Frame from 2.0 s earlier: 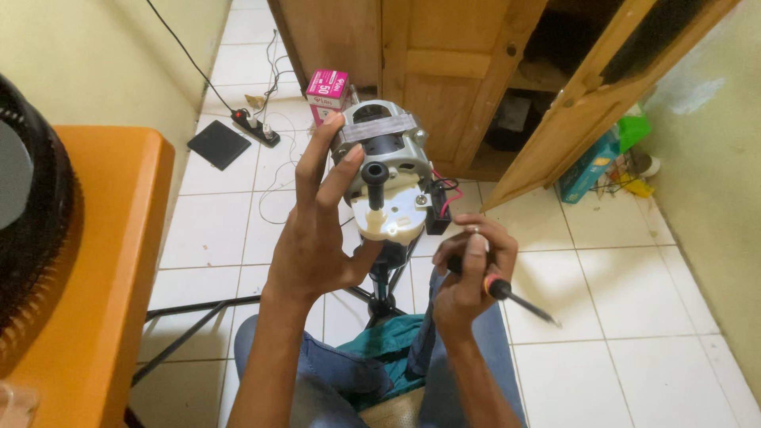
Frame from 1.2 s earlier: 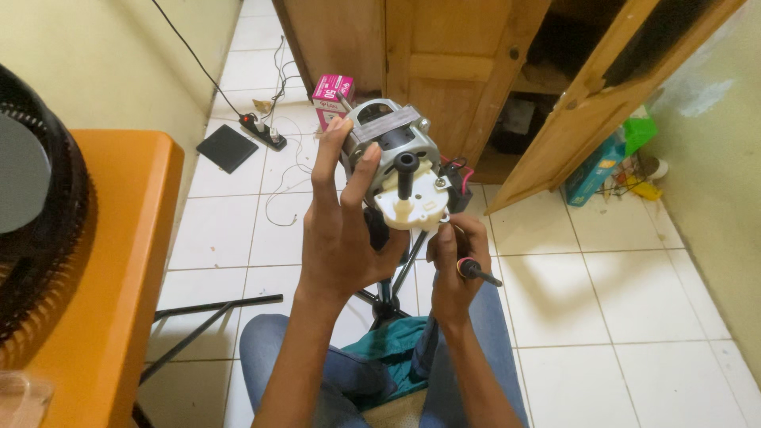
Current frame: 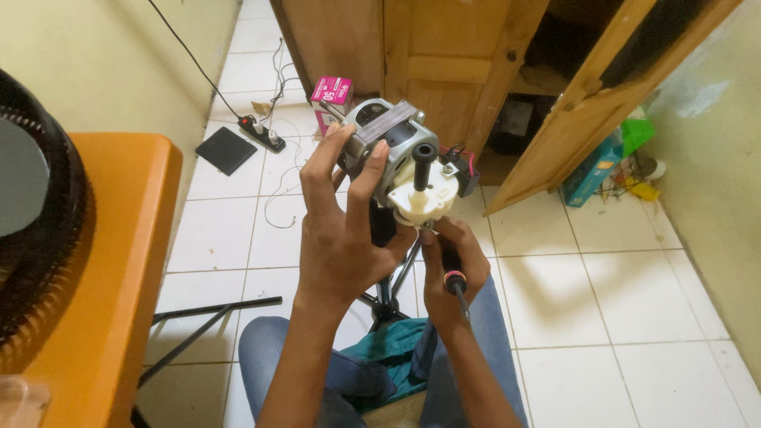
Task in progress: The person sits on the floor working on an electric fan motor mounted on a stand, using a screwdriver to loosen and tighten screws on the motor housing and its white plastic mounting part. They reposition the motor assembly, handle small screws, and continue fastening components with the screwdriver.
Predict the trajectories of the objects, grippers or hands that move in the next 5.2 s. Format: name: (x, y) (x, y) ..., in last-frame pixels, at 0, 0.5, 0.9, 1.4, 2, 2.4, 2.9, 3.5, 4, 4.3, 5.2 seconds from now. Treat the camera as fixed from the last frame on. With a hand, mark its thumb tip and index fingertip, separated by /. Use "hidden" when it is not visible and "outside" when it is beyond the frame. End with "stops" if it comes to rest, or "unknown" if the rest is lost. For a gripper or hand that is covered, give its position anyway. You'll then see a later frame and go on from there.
black and orange screwdriver: (455, 282) (467, 280) (464, 287) (467, 288) (492, 267) (489, 254) (492, 259) (493, 258) (489, 244) (490, 248) (484, 239)
left hand: (405, 212)/(382, 144) (413, 218)/(384, 149) (410, 223)/(380, 152) (406, 223)/(378, 154) (423, 211)/(392, 150) (410, 211)/(392, 149) (411, 210)/(393, 149) (411, 209)/(393, 150) (424, 212)/(398, 151) (418, 212)/(396, 153) (423, 215)/(396, 154)
right hand: (426, 231)/(435, 226) (432, 231)/(441, 222) (429, 233)/(438, 227) (430, 237)/(437, 234) (447, 229)/(449, 221) (453, 231)/(445, 230) (451, 226)/(446, 224) (447, 228)/(445, 234) (450, 220)/(443, 214) (447, 226)/(440, 216) (451, 226)/(444, 218)

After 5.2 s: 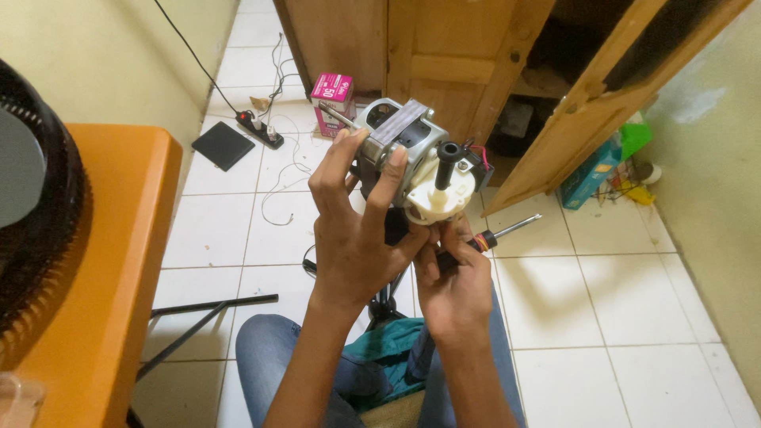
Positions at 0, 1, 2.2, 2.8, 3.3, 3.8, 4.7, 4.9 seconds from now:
silver fan motor with white gearbox: (409, 149) (410, 148) (404, 141) (391, 137) stops
black and orange screwdriver: (485, 240) (482, 233) (442, 237) (432, 241) stops
left hand: (426, 214)/(402, 152) (420, 211)/(404, 149) (421, 208)/(398, 146) (408, 204)/(383, 142) (400, 203)/(380, 140) (460, 210)/(385, 122) (447, 182)/(406, 117) (446, 181)/(406, 116)
right hand: (452, 226)/(446, 218) (476, 210)/(441, 221) (434, 233)/(432, 230) (445, 241)/(422, 239) (442, 242)/(417, 249) (444, 239)/(419, 233) (439, 244)/(421, 244) (454, 250)/(418, 249)

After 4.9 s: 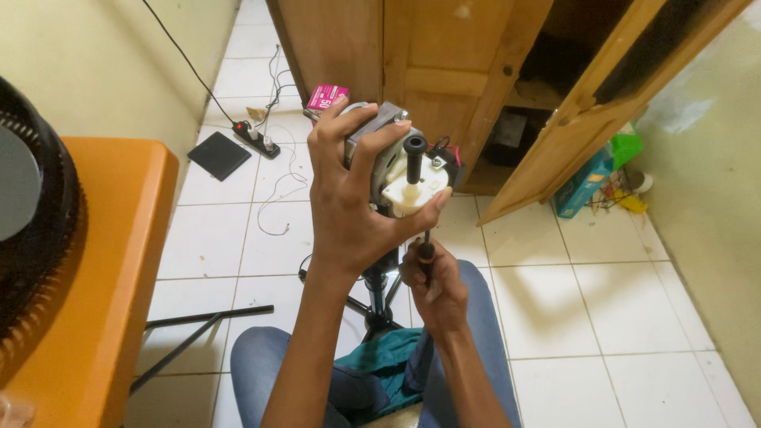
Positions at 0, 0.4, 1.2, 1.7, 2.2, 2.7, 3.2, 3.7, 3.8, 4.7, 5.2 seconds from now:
silver fan motor with white gearbox: (390, 149) (387, 150) (386, 150) (385, 149) (387, 149) (382, 151) (386, 152) (386, 149) (386, 150) (389, 154) (407, 153)
left hand: (442, 193)/(402, 129) (440, 193)/(400, 129) (438, 193)/(400, 130) (439, 193)/(399, 130) (437, 193)/(399, 130) (432, 193)/(396, 132) (436, 194)/(399, 134) (437, 194)/(400, 132) (437, 193)/(399, 132) (441, 199)/(404, 138) (467, 195)/(426, 135)
right hand: (450, 260)/(414, 260) (437, 246)/(411, 250) (421, 261)/(410, 249) (415, 269)/(408, 249) (431, 247)/(402, 249) (412, 251)/(414, 247) (440, 253)/(411, 270) (424, 261)/(419, 244) (419, 256)/(418, 246) (436, 248)/(414, 254) (445, 243)/(420, 239)

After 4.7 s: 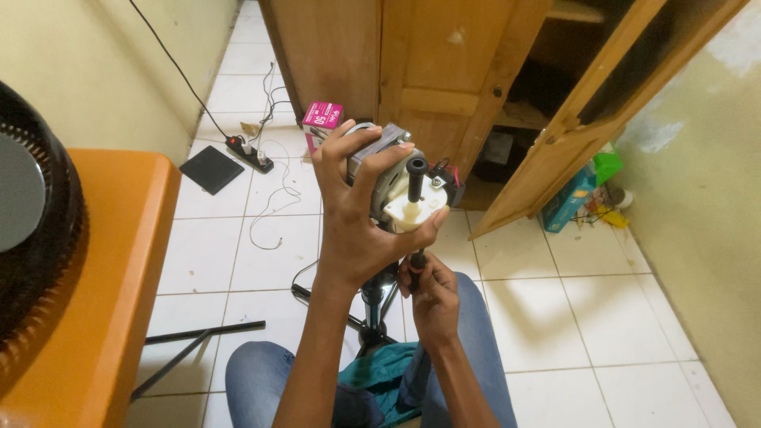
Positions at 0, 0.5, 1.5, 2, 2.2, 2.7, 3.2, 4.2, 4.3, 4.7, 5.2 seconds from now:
silver fan motor with white gearbox: (390, 169) (411, 168) (406, 167) (405, 171) (405, 171) (403, 171) (402, 174) (399, 177) (399, 177) (402, 175) (411, 186)
left hand: (439, 213)/(405, 153) (464, 208)/(426, 151) (451, 206)/(417, 150) (448, 217)/(416, 156) (448, 218)/(414, 157) (442, 220)/(407, 157) (440, 224)/(407, 160) (444, 231)/(412, 165) (445, 230)/(413, 164) (447, 238)/(413, 163) (410, 254)/(389, 206)
right hand: (432, 261)/(409, 267) (440, 256)/(415, 252) (436, 260)/(408, 255) (425, 259)/(408, 267) (422, 277)/(408, 261) (435, 265)/(404, 277) (413, 270)/(404, 254) (437, 265)/(420, 292) (437, 264)/(425, 295) (444, 262)/(418, 274) (442, 270)/(423, 261)

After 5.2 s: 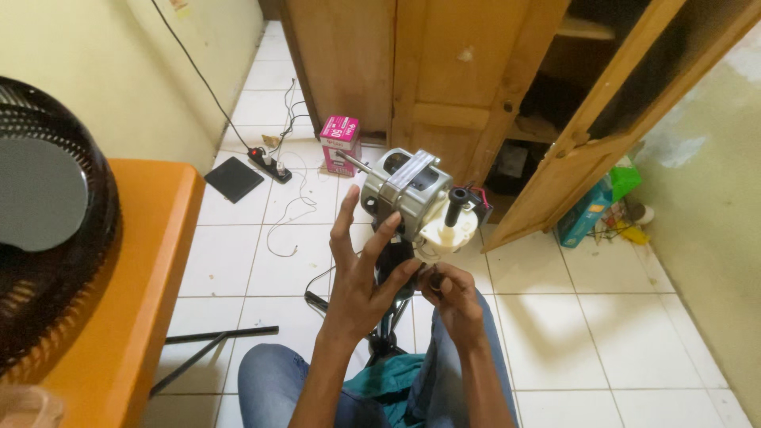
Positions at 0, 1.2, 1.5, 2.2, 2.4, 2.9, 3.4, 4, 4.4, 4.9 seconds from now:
silver fan motor with white gearbox: (414, 196) (416, 199) (416, 199) (416, 199) (416, 199) (416, 199) (416, 199) (416, 199) (416, 199) (450, 204)
black and orange screwdriver: (433, 282) (189, 365) outside outside outside outside outside outside hidden hidden
left hand: (418, 263)/(397, 216) (180, 330)/(180, 321) (57, 412)/(36, 401) outside outside outside outside/(107, 414) (209, 394)/(199, 374) (352, 351)/(338, 319) (430, 316)/(404, 247)
right hand: (451, 281)/(433, 271) (285, 356)/(269, 322) (185, 424)/(166, 392) outside outside (156, 415)/(136, 403) (187, 334)/(175, 322) (253, 314)/(239, 301) (372, 314)/(376, 306) (417, 291)/(465, 261)

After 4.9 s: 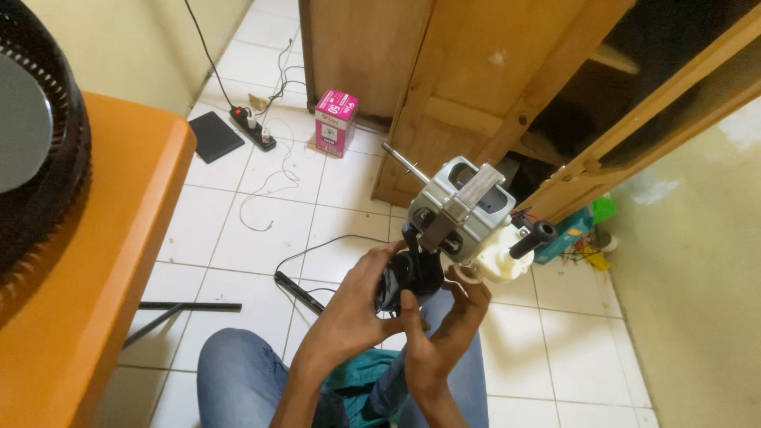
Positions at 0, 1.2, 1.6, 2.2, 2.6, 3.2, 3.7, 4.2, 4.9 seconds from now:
silver fan motor with white gearbox: (468, 214) (451, 195) (417, 186) (402, 188) (386, 189) (382, 199) (394, 200) (426, 206) (425, 199)
left hand: (415, 320)/(399, 245) (439, 290)/(415, 244) (433, 269)/(385, 237) (402, 279)/(369, 237) (397, 275)/(359, 240) (411, 274)/(356, 248) (333, 236)/(329, 193) (439, 166)/(454, 160) (401, 167)/(435, 176)
right hand: (407, 293)/(462, 271) (413, 288)/(440, 241) (386, 285)/(429, 246) (396, 255)/(405, 223) (390, 257)/(393, 222) (401, 251)/(394, 214) (431, 256)/(441, 213) (445, 230)/(460, 211) (434, 234)/(442, 223)

